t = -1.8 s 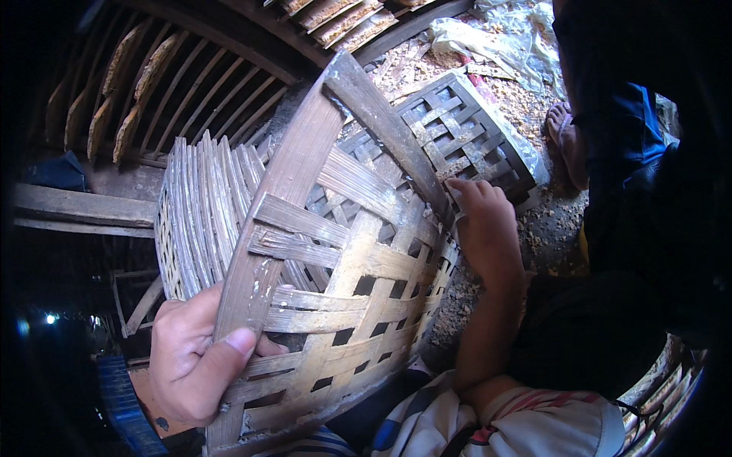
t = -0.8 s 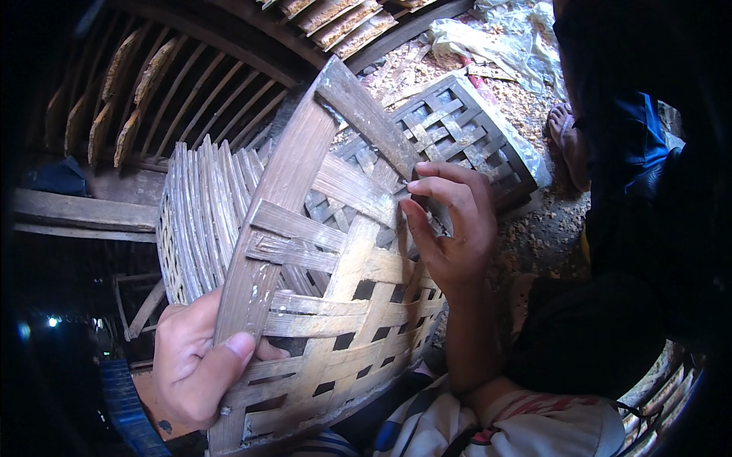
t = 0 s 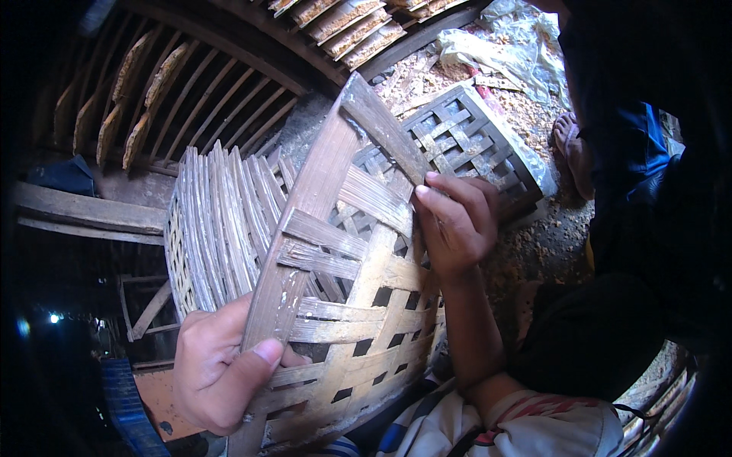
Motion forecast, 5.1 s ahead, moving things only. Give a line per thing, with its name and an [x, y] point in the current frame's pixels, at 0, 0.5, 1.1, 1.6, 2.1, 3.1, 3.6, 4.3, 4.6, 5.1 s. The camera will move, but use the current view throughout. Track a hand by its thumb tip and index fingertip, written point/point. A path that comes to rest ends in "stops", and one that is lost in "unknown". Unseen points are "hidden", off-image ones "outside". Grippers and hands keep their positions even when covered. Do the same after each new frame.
woven bamboo tray: [371, 276] [369, 277] [395, 283] [384, 292] [394, 293] [392, 289] stops
left hand: [268, 347]/[294, 311] [274, 352]/[291, 324] [263, 334]/[283, 303] [259, 330]/[282, 298] [261, 348]/[287, 308] [260, 349]/[277, 310] [257, 345]/[265, 302] [260, 349]/[282, 309] [262, 353]/[286, 310] [246, 348]/[256, 301]
right hand: [420, 196]/[423, 191] [425, 197]/[424, 195] [512, 220]/[517, 215] [435, 217]/[437, 177] [434, 228]/[438, 170] [440, 237]/[432, 192] [434, 221]/[431, 181] [434, 226]/[433, 179] [437, 231]/[434, 182] [436, 231]/[426, 187]

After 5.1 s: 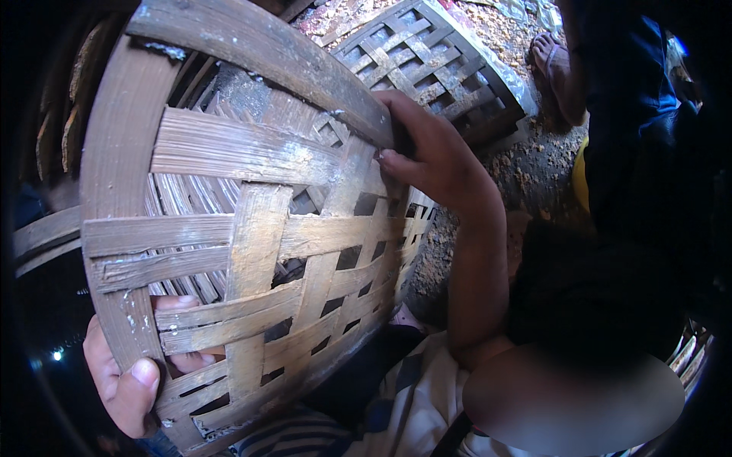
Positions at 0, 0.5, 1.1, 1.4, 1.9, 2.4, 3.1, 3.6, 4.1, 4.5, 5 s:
woven bamboo tray: [315, 246] [322, 247] [323, 257] [315, 270] [320, 266] [316, 258] [323, 262] [324, 259] [324, 259] [320, 257] [317, 257]
left hand: [138, 369]/[157, 293] [127, 365]/[143, 291] [136, 368]/[123, 290] [160, 397]/[129, 322] [154, 394]/[130, 334] [147, 381]/[141, 339] [137, 354]/[128, 312] [134, 327]/[130, 283] [131, 321]/[130, 278] [130, 322]/[128, 276] [125, 314]/[127, 267]
right hand: [383, 157]/[363, 101] [396, 165]/[378, 111] [415, 165]/[409, 132] [432, 175]/[436, 180] [406, 162]/[411, 183] [400, 163]/[405, 173] [461, 173]/[453, 176] [435, 189]/[430, 195] [420, 172]/[415, 187] [463, 184]/[453, 191] [425, 190]/[433, 195]

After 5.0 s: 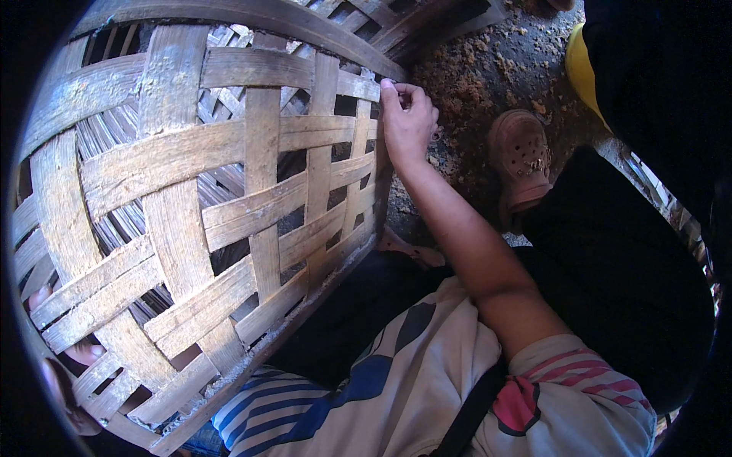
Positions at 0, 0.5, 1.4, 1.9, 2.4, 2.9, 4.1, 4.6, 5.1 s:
woven bamboo tray: [231, 192] [230, 193] [232, 193] [234, 191] [234, 192] [239, 189] [204, 207] [142, 243] [74, 288]
right hand: [383, 86]/[396, 93] [391, 82]/[390, 87] [393, 94]/[394, 93] [400, 80]/[392, 82] [382, 85]/[379, 85] [385, 63]/[380, 79] [377, 77]/[376, 56] [229, 170]/[183, 130] [136, 369]/[77, 265]

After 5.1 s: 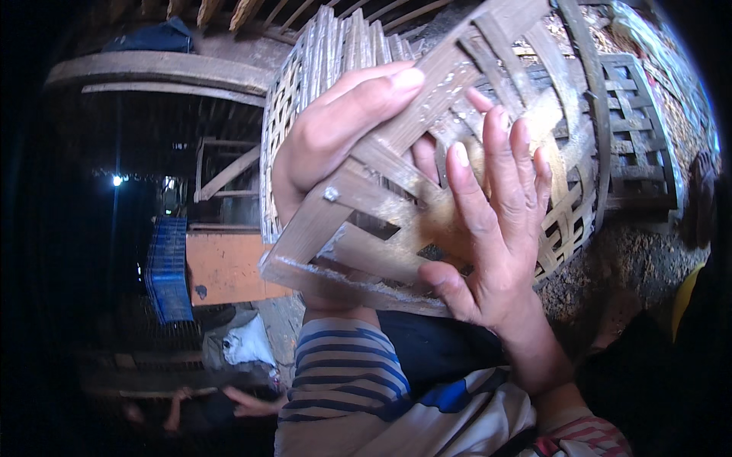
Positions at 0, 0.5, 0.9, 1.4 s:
woven bamboo tray: [509, 183] [468, 172] [454, 144] [442, 150]
left hand: [386, 110]/[396, 65] [372, 103]/[411, 70] [392, 132]/[392, 69] [386, 108]/[413, 65]
right hand: [419, 271]/[450, 149] [350, 348]/[341, 297] [348, 305]/[338, 233] [342, 319]/[331, 250]

